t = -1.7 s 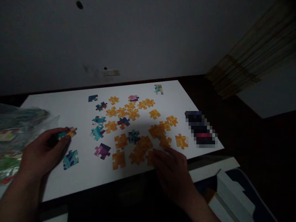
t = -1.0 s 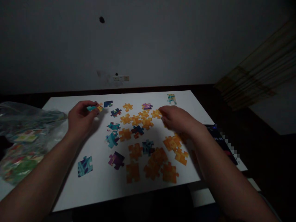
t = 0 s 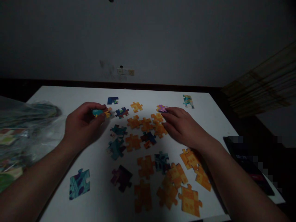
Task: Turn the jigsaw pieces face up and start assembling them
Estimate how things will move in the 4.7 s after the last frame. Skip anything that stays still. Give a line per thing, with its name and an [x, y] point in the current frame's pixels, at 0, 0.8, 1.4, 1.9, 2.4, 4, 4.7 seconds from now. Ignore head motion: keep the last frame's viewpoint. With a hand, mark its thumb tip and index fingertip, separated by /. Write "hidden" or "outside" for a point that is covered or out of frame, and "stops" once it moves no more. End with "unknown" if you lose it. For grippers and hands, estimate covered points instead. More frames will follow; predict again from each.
purple and pink edge jigsaw piece: [162, 109] [162, 109] [162, 109] [162, 109] [161, 109] [212, 88] [157, 102]
left hand: [108, 113]/[103, 108] [108, 114]/[105, 109] [108, 116]/[106, 110] [107, 116]/[107, 111] stops
right hand: [165, 124]/[160, 115] [172, 135]/[175, 138] [164, 138]/[160, 133] [164, 144]/[153, 142] [167, 123]/[160, 110] [201, 96]/[211, 98] [156, 101]/[159, 100]

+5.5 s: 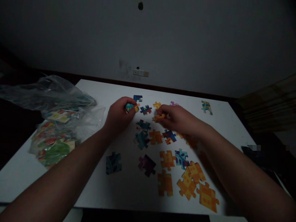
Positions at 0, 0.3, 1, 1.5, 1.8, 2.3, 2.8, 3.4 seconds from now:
purple and pink edge jigsaw piece: [174, 104] [174, 104] [174, 104] [174, 104] [174, 104] [174, 104] [175, 105] [213, 117]
orange and red patterned jigsaw piece: [159, 117] [166, 97] [167, 102] stops
right hand: [159, 118]/[158, 116] [170, 96]/[165, 94] [171, 115]/[167, 108] [177, 115]/[174, 106] [218, 148]/[206, 133] [224, 198]/[228, 182] [179, 109]/[178, 106] [209, 119]/[210, 108]

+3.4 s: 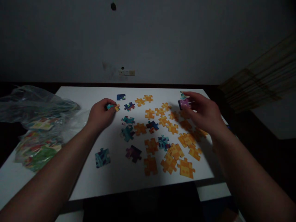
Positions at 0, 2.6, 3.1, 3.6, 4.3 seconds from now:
purple and pink edge jigsaw piece: [185, 104] [214, 157] stops
teal, red and navy jigsaw piece: [195, 153] [210, 141] [209, 142] [205, 142] [208, 153]
right hand: [181, 106]/[181, 97] [218, 141]/[211, 132] [213, 145]/[210, 134] [214, 152]/[208, 142] [214, 155]/[214, 157]

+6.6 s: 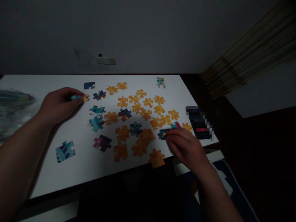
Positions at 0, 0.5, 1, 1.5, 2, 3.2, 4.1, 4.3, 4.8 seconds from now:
large blue and purple jigsaw piece: [157, 158] [157, 158] [158, 146] [158, 148] stops
red and navy jigsaw piece: [148, 136] [148, 136] [148, 136] [147, 134] [154, 136] hidden hidden hidden hidden
right hand: [170, 141]/[165, 140] [164, 164]/[157, 157] [161, 144]/[157, 138] [150, 136]/[149, 131] [161, 139]/[155, 136] [148, 136]/[144, 128] [136, 132]/[132, 124] [128, 137]/[121, 127] [127, 135]/[124, 136]

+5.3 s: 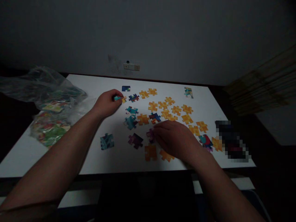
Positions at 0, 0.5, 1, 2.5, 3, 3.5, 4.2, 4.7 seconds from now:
teal and pink jigsaw piece: [153, 107] [153, 107] [153, 107] [145, 105] [148, 108] stops
right hand: [157, 135]/[152, 134] [145, 120]/[138, 115] [142, 128]/[137, 125] [141, 107]/[140, 107] [142, 96]/[139, 94] [152, 94]/[148, 91] [156, 103]/[155, 100] [159, 108]/[158, 106]

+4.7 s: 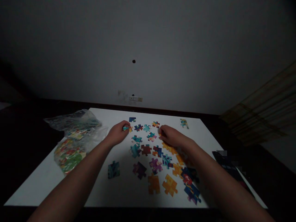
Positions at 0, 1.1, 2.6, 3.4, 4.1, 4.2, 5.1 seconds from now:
right hand: [161, 137]/[160, 135] [172, 151]/[171, 147] [168, 145]/[166, 141] [178, 150]/[174, 149] [175, 147]/[172, 146] [175, 156]/[172, 153] [175, 190]/[172, 183]

